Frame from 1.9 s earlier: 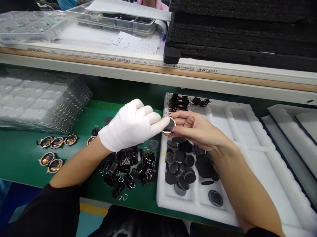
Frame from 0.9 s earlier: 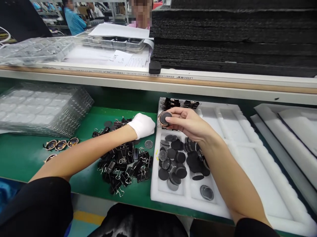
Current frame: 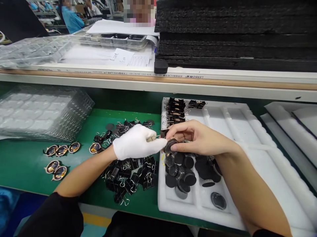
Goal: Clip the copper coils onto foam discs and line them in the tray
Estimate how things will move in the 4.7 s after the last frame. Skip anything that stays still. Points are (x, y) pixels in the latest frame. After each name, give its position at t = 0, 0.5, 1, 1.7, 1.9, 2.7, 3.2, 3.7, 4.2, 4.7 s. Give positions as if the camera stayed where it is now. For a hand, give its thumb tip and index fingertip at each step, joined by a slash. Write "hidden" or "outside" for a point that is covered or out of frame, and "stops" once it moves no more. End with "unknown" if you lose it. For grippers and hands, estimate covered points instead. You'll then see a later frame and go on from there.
copper ring: (170, 145) (175, 125) (173, 125) (169, 131) (157, 144) (163, 132) (181, 138) (180, 145) (178, 129) (214, 133)
black foam disc: (171, 146) (176, 125) (174, 125) (170, 131) (158, 144) (166, 131) (183, 140) (182, 146) (177, 128) (210, 134)
black binder clip: (164, 134) (165, 129) (166, 129) (167, 139) (168, 142) (168, 142) (193, 135) (189, 141) (185, 121) (223, 135)
black binder clip: hidden hidden hidden (146, 126) (154, 133) (157, 126) (171, 146) (172, 150) (168, 130) (204, 131)
left hand: (162, 142)/(144, 143) (158, 137)/(143, 142) (159, 135)/(146, 143) (144, 131)/(142, 130) (151, 135)/(150, 133) (157, 135)/(140, 135) (168, 155)/(149, 153) (169, 159)/(150, 157) (171, 125)/(161, 137) (207, 134)/(190, 138)
right hand: (170, 150)/(167, 144) (173, 128)/(172, 121) (171, 127)/(170, 121) (164, 133)/(162, 133) (157, 147)/(152, 146) (163, 134)/(159, 135) (182, 143)/(179, 140) (180, 151)/(177, 150) (178, 137)/(173, 120) (205, 140)/(202, 137)

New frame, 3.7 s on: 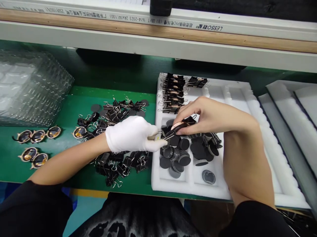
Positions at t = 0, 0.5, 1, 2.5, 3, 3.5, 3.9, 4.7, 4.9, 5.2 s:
copper ring: (178, 126) (178, 105) (219, 111) (197, 87) stops
copper ring: (54, 132) (54, 132) hidden hidden (54, 136) (88, 122) (140, 112) (158, 105) (160, 106) (163, 104)
black foam disc: (180, 128) (176, 105) (214, 113) hidden hidden hidden hidden hidden hidden hidden
black foam disc: hidden hidden hidden hidden hidden hidden (145, 113) (160, 106) (162, 106) (166, 105)
black binder clip: (189, 122) (187, 94) (225, 113) (202, 88) stops
black binder clip: (168, 132) (162, 108) (197, 108) (191, 88) stops
left hand: (164, 142)/(142, 141) (170, 102)/(156, 118) (211, 113)/(190, 118) (50, 119)/(58, 115) (66, 137)/(61, 127) (86, 116)/(94, 115) (145, 109)/(156, 105) (135, 123)/(130, 121) (135, 118)/(130, 118) (132, 120)/(131, 118)
right hand: (178, 133)/(174, 132) (177, 117)/(173, 93) (208, 119)/(204, 116) (202, 131)/(194, 126) unknown

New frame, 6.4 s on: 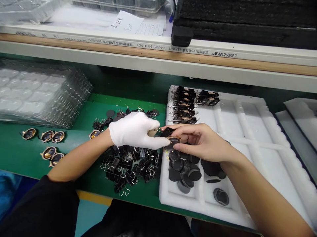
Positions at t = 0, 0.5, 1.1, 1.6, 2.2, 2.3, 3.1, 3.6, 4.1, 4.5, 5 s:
copper ring: (172, 142) (186, 113) (183, 113) (198, 108) (179, 137) (176, 136) (179, 134) (182, 131) (188, 134) (196, 139) (206, 107)
black foam disc: (173, 143) (187, 114) (183, 114) (199, 109) (171, 137) (168, 136) (170, 133) hidden hidden hidden (199, 110)
black binder clip: (167, 132) (168, 118) (172, 116) (195, 119) (191, 139) (188, 139) hidden hidden hidden (196, 141) (217, 110)
black binder clip: hidden hidden hidden (154, 115) (177, 123) (178, 124) (176, 125) (175, 125) (178, 127) (202, 133) (197, 109)
left hand: (165, 141)/(146, 135) (159, 120)/(148, 126) (165, 117)/(155, 129) (156, 117)/(147, 113) (171, 109)/(160, 119) (170, 102)/(168, 111) unknown
right hand: (174, 148)/(170, 142) (185, 117)/(182, 113) (180, 117)/(181, 114) (199, 102)/(197, 108) (169, 137)/(164, 132) (166, 136)/(161, 132) (168, 133)/(164, 128) (170, 130)/(167, 131) (170, 132)/(170, 117) (176, 145)/(167, 115) (198, 116)/(201, 95)

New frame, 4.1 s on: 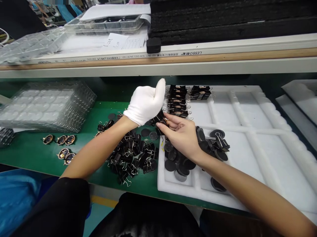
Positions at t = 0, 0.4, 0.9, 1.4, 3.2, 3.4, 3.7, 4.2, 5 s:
copper ring: (162, 120) (161, 121) (184, 100) (201, 97) (200, 101) stops
copper ring: hidden hidden hidden hidden (85, 151) (86, 152) (102, 142) (148, 120) (179, 105)
black foam disc: hidden hidden hidden hidden hidden (170, 129) (149, 132) (149, 121) (180, 104)
black binder clip: hidden (169, 125) (196, 101) (209, 97) (206, 101) stops
black binder clip: (159, 117) (154, 112) (177, 102) (196, 96) (193, 102) stops
left hand: (165, 79)/(157, 108) (150, 83)/(155, 108) (180, 98)/(171, 103) (199, 100)/(193, 97) (90, 153)/(82, 145) (92, 152)/(90, 149) (99, 133)/(103, 134) (144, 107)/(158, 112) (148, 112)/(143, 109)
right hand: (157, 124)/(159, 112) (158, 132)/(154, 110) (184, 108)/(185, 90) (206, 99)/(205, 94) unknown

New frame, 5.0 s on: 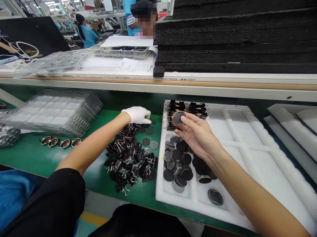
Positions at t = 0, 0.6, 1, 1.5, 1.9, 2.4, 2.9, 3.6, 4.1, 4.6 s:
copper ring: (178, 118) (165, 142) (165, 148) (172, 130) (173, 126) (167, 130) (160, 137) (171, 125) (170, 124) (175, 123)
black foam disc: (179, 118) (167, 143) (166, 149) (172, 131) (173, 127) (167, 130) (161, 137) (172, 126) (170, 124) (175, 125)
black binder clip: (148, 120) (165, 129) (162, 136) (164, 132) (168, 123) (172, 123) (166, 132) (179, 121) (177, 123) (183, 122)
black binder clip: hidden hidden hidden hidden hidden (140, 127) (159, 129) (160, 128) (164, 128) (166, 123)
left hand: (150, 122)/(146, 120) (160, 132)/(144, 135) (159, 142)/(142, 141) (160, 135)/(144, 138) (147, 118)/(147, 126) (143, 122)/(131, 124) (154, 127)/(138, 130) (156, 133)/(141, 134) (159, 132)/(146, 138) (167, 115)/(162, 128)
right hand: (179, 115)/(180, 113) (165, 141)/(162, 138) (167, 148)/(164, 146) (169, 129)/(169, 126) (173, 125)/(171, 121) (165, 131)/(165, 127) (161, 143)/(158, 130) (170, 127)/(170, 121) (166, 125)/(173, 124) (175, 131)/(176, 113)

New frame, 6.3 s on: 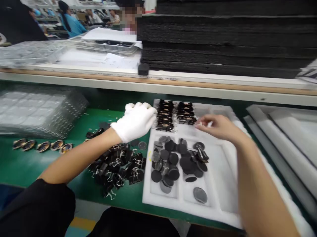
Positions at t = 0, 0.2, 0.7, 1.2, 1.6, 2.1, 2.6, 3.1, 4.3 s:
copper ring: (66, 149) (66, 149) (69, 150) (89, 135) (144, 126) (146, 131) (150, 129) (147, 136) (157, 123)
black foam disc: hidden hidden hidden hidden (148, 126) (149, 132) (153, 130) (151, 138) (160, 124)
black binder clip: hidden hidden hidden hidden hidden hidden (131, 139) (151, 131) (152, 126)
left hand: (155, 117)/(156, 116) (124, 131)/(127, 126) (71, 155)/(69, 147) (88, 131)/(92, 128) (148, 116)/(156, 123) (147, 135)/(154, 120) (131, 137)/(123, 139) (147, 142)/(128, 137) (150, 134)/(135, 137)
right hand: (194, 128)/(196, 126) (187, 147)/(184, 141) unknown

